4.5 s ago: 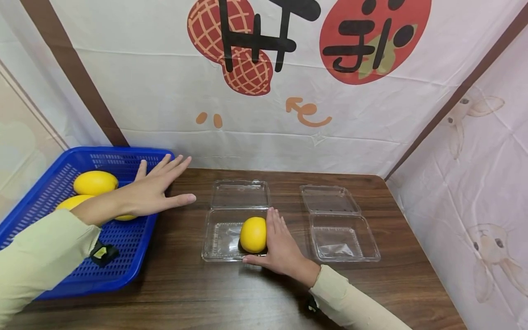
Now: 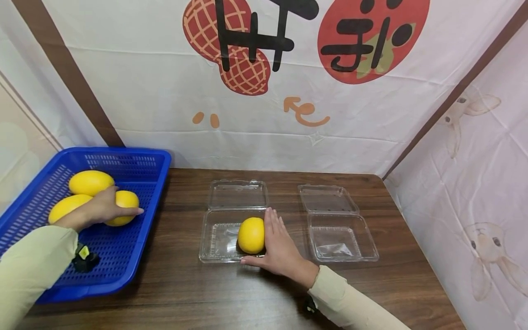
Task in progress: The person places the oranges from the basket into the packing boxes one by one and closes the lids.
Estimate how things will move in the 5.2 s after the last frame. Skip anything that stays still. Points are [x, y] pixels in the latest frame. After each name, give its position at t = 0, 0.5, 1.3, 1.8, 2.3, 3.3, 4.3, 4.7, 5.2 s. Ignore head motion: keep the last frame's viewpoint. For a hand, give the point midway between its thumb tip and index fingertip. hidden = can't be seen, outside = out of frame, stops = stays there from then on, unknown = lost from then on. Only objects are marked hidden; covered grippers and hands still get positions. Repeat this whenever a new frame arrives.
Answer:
yellow orange: [121, 207] [121, 208] [121, 208] [121, 208] [121, 207] [117, 206] [112, 203] [108, 201] [104, 199]
left hand: [118, 196] [122, 200] [118, 206] [117, 206] [115, 204] [113, 203] [107, 200] [104, 198] [101, 196]

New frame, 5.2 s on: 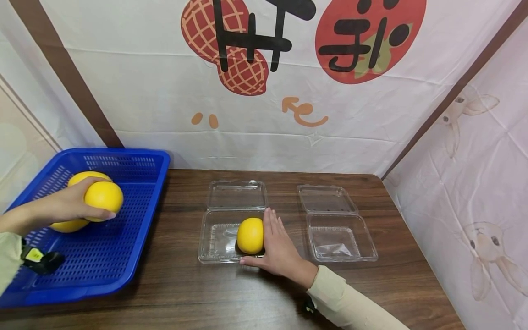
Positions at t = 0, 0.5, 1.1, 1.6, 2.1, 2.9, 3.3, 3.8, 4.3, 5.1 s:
yellow orange: [103, 200] [102, 198] [103, 197] [104, 196] [107, 194] [108, 192] [111, 193] [112, 193] [116, 193] [122, 195]
left hand: [100, 197] [100, 194] [101, 193] [103, 193] [106, 192] [110, 191] [111, 191] [112, 192] [116, 191] [122, 193]

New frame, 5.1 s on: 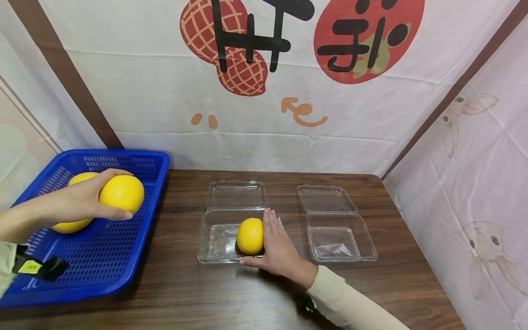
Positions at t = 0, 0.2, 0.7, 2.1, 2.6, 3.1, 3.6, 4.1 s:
yellow orange: [121, 195] [123, 196] [127, 197] [138, 200] [145, 203] [150, 204] [155, 205] [163, 207]
left hand: [122, 194] [123, 194] [127, 196] [140, 200] [146, 201] [151, 204] [156, 205] [163, 206]

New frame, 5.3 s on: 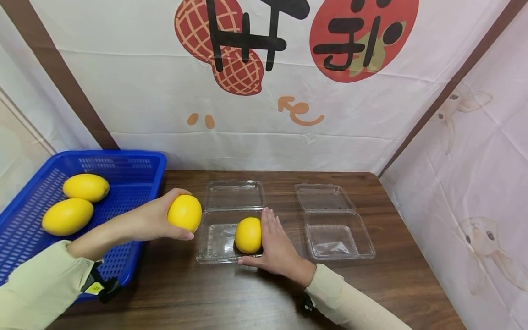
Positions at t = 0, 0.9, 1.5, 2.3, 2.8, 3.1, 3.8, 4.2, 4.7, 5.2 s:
yellow orange: [184, 214] [202, 220] [212, 226] [222, 229] [223, 231] [223, 232] [220, 236] stops
left hand: [184, 215] [199, 222] [208, 228] [217, 231] [218, 230] [218, 231] [218, 224] [213, 216] [209, 211] [197, 200]

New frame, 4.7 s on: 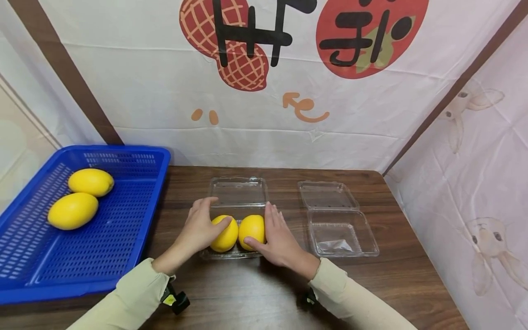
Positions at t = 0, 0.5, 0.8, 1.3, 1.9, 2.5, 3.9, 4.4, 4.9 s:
left hand: [213, 208] [201, 197] [197, 196] [197, 198] [199, 196] [199, 193] [194, 188] [192, 189] [189, 190]
right hand: [246, 219] [254, 200] [259, 194] [257, 195] [256, 196] [257, 191] [261, 188] stops

